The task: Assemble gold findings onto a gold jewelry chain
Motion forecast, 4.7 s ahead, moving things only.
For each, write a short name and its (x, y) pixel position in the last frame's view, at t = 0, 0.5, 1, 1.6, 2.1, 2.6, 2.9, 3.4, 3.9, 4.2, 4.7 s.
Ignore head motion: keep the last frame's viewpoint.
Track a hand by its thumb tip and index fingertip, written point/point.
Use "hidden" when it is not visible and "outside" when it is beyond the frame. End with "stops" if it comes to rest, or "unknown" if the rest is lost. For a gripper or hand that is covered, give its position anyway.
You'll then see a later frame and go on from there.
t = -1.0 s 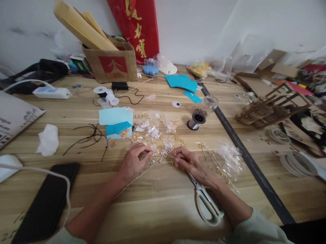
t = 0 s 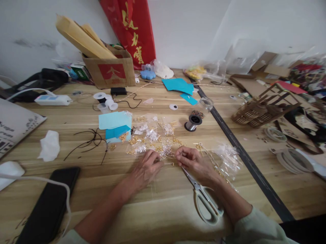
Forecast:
right hand: (176, 157)/(177, 160) (174, 162)/(173, 166) (174, 163)/(170, 166) (172, 164)/(171, 168) (173, 164)/(170, 168) (172, 166)/(169, 168) (172, 167)/(169, 169) (173, 166)/(173, 169) (174, 165)/(174, 169) (175, 164)/(174, 168) (175, 163)/(174, 165)

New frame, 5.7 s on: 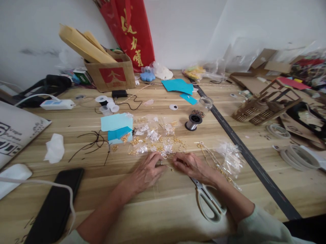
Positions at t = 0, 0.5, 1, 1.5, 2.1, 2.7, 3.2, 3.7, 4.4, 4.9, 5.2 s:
thin gold jewelry chain: (168, 165) (167, 167) (165, 164) (152, 165) stops
left hand: (162, 171)/(168, 170) (161, 170)/(167, 171) (159, 161)/(163, 161) (147, 149)/(149, 149) (151, 152)/(154, 152) (151, 152)/(153, 153) (150, 153)/(152, 155) (151, 152)/(155, 152) (152, 152)/(154, 154) stops
right hand: (176, 163)/(176, 167) (176, 166)/(177, 171) (175, 169)/(176, 173) (175, 168)/(176, 173) (171, 167)/(172, 172) (172, 168)/(173, 171) (172, 165)/(173, 168) (170, 164)/(174, 167) (170, 167)/(174, 169) (169, 170)/(170, 170) (169, 169)/(171, 172)

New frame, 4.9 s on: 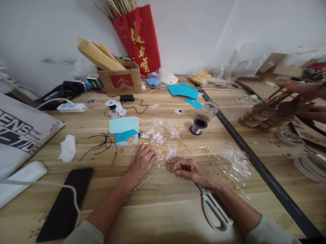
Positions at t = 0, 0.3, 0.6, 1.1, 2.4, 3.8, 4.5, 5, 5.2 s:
thin gold jewelry chain: (157, 168) (157, 169) (157, 168) (157, 168) (171, 173) (170, 179) (168, 176) (169, 176) (171, 180)
left hand: (157, 154)/(157, 157) (156, 154)/(157, 157) (156, 153)/(156, 155) (153, 149)/(153, 152) (172, 173)/(170, 172) (167, 184)/(168, 185) (166, 178)/(164, 178) (167, 173)/(166, 173) (169, 178)/(171, 170)
right hand: (174, 173)/(175, 174) (174, 173)/(176, 176) (175, 172)/(177, 175) (175, 172)/(177, 175) (174, 180)/(174, 182) stops

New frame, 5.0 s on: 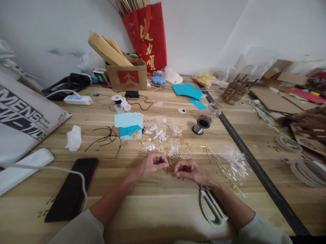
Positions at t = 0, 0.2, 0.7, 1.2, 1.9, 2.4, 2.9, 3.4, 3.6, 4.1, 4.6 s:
left hand: (170, 167)/(168, 167) (171, 171)/(173, 165) (175, 178)/(176, 165) (175, 176)/(173, 168) (177, 178)/(172, 176) (177, 177)/(172, 177) (174, 169)/(171, 170) stops
right hand: (175, 176)/(176, 176) (175, 175)/(176, 175) (175, 175)/(176, 177) (174, 175)/(175, 176) (174, 175)/(174, 177) (174, 173)/(175, 175) (176, 168)/(176, 171) (176, 168)/(177, 171) (177, 167)/(177, 170) (179, 162)/(180, 166) (178, 167)/(178, 171)

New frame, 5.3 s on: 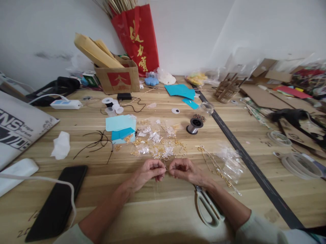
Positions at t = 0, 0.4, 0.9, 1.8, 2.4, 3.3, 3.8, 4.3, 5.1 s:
left hand: (167, 170)/(165, 173) (168, 171)/(165, 173) (171, 175)/(166, 176) (170, 176)/(164, 177) (166, 174)/(164, 178) (162, 180)/(161, 184) (160, 181)/(158, 185) (161, 176)/(159, 179) (164, 173)/(160, 173)
right hand: (169, 173)/(172, 175) (169, 174)/(171, 176) (168, 177)/(170, 173) (167, 176)/(168, 176) (170, 173)/(170, 172) (173, 164)/(172, 166) (176, 163)/(177, 166) (175, 165)/(173, 166) (175, 165)/(175, 168)

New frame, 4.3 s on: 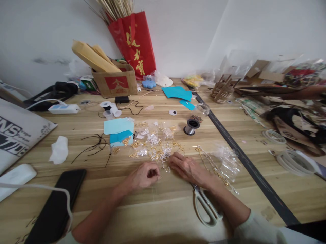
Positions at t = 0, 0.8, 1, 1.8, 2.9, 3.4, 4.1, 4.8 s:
left hand: (159, 178)/(157, 180) (162, 174)/(158, 174) (163, 172)/(158, 172) (164, 168)/(159, 169) (166, 180)/(162, 176) (164, 174)/(164, 172) (164, 175)/(164, 174) (163, 174)/(163, 171)
right hand: (173, 166)/(170, 167) (173, 166)/(172, 169) (172, 166)/(172, 170) (170, 170)/(169, 173) (170, 176)/(167, 177) (172, 175)/(170, 178) (168, 178)/(165, 178) (167, 177)/(166, 180)

